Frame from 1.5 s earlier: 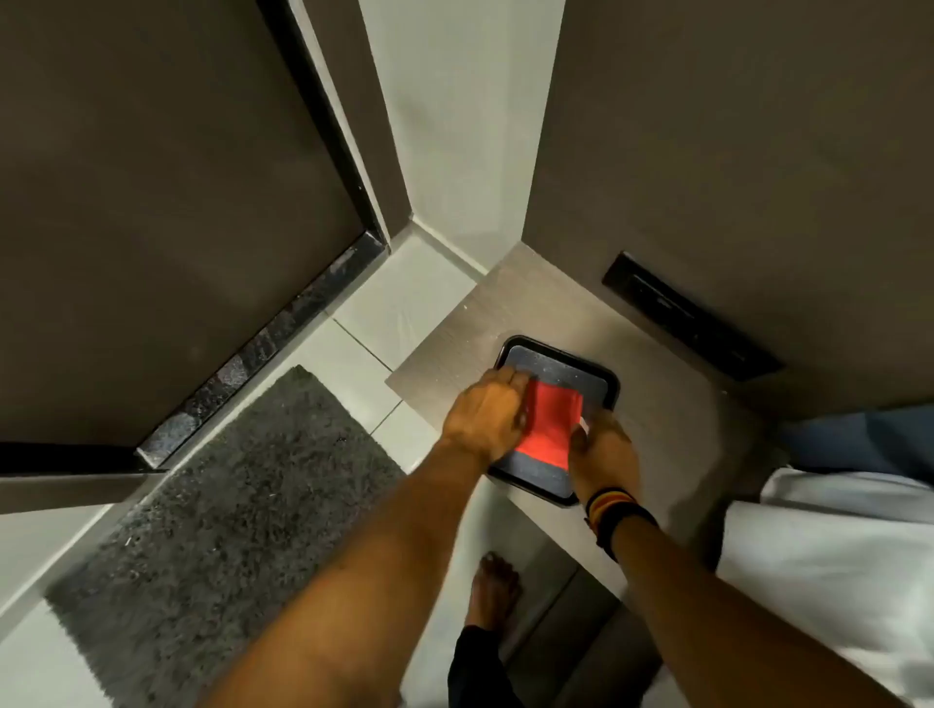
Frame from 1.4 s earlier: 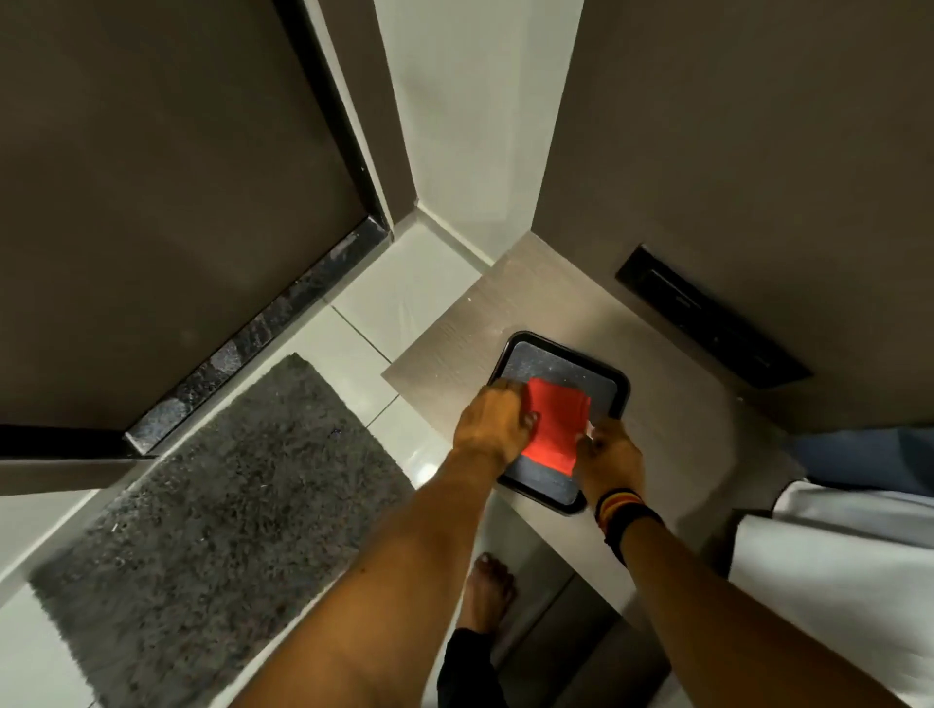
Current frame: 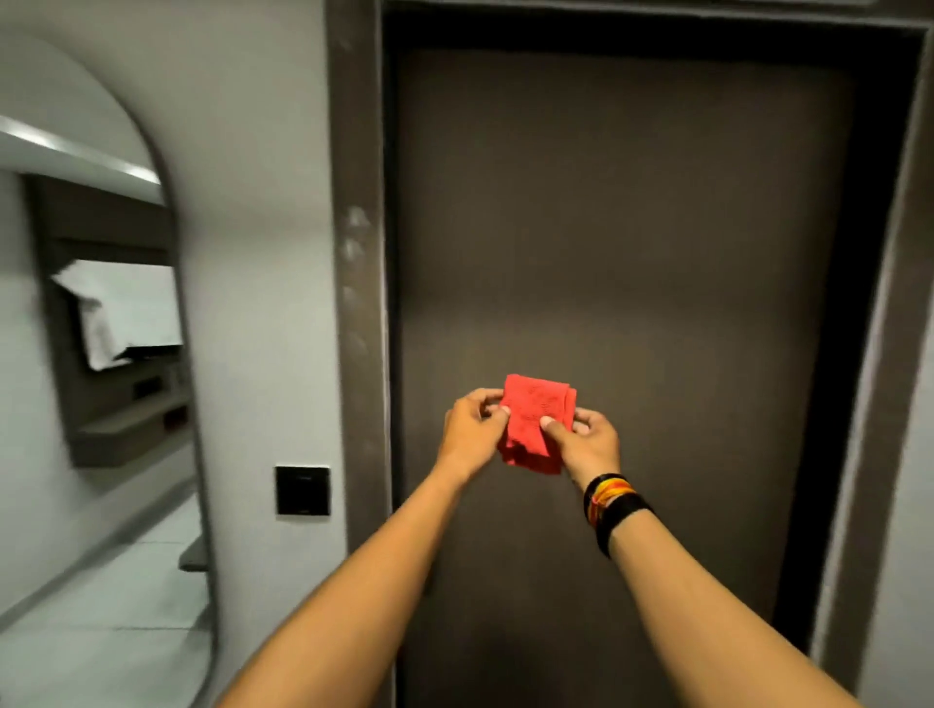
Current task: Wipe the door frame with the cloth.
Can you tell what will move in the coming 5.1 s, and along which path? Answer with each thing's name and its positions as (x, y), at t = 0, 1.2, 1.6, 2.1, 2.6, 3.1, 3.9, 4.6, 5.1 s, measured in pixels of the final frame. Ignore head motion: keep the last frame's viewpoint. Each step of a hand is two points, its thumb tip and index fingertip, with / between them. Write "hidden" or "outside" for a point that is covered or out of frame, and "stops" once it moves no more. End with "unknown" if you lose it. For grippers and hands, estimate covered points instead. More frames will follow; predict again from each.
red cloth: (536, 422) (361, 444) (353, 188) (351, 170) (356, 156) (361, 142) (345, 22) (369, 351) (369, 487)
left hand: (502, 414)/(505, 400) (295, 414)/(298, 386) (320, 330)/(308, 294) (317, 330)/(310, 296) (318, 333)/(309, 297) (318, 337)/(310, 297) (322, 334)/(313, 298) (323, 359)/(322, 329) (345, 481)/(356, 477)
right hand: (545, 428)/(561, 421) (330, 441)/(351, 408) (322, 219)/(341, 174) (335, 214)/(340, 165) (338, 497)/(356, 459) (325, 166)/(353, 132) (345, 63)/(340, 26) (351, 386)/(354, 346) (357, 526)/(382, 477)

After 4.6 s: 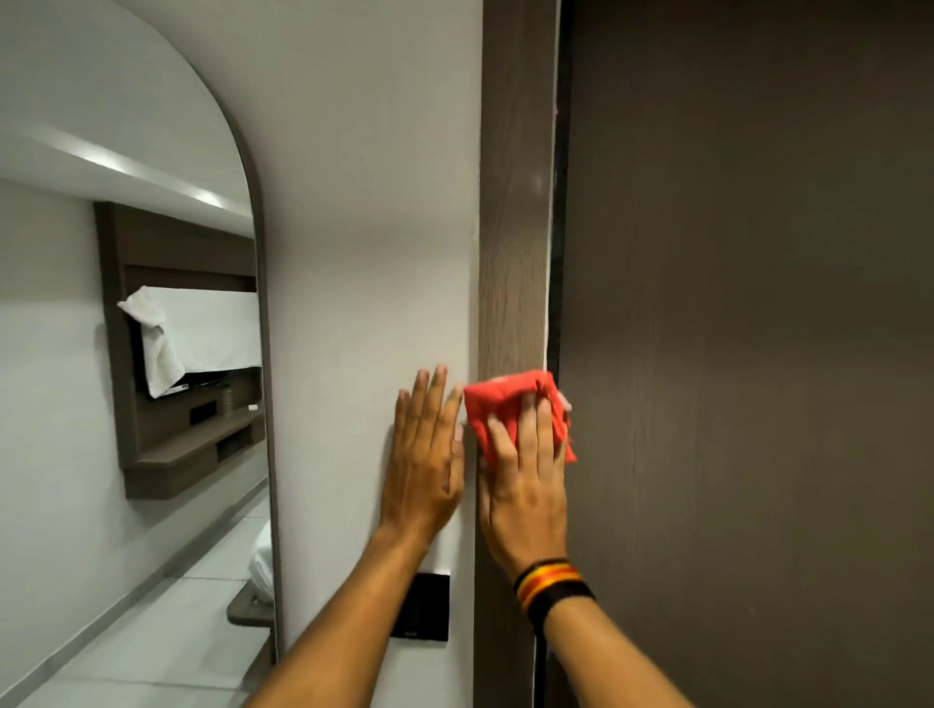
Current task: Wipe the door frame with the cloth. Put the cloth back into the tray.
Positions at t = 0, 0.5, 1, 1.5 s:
red cloth: (515, 416) (525, 630) outside hidden
left hand: (451, 429)/(447, 383) (490, 619)/(512, 618) outside unknown
right hand: (488, 465)/(497, 409) (511, 694)/(542, 612) outside unknown

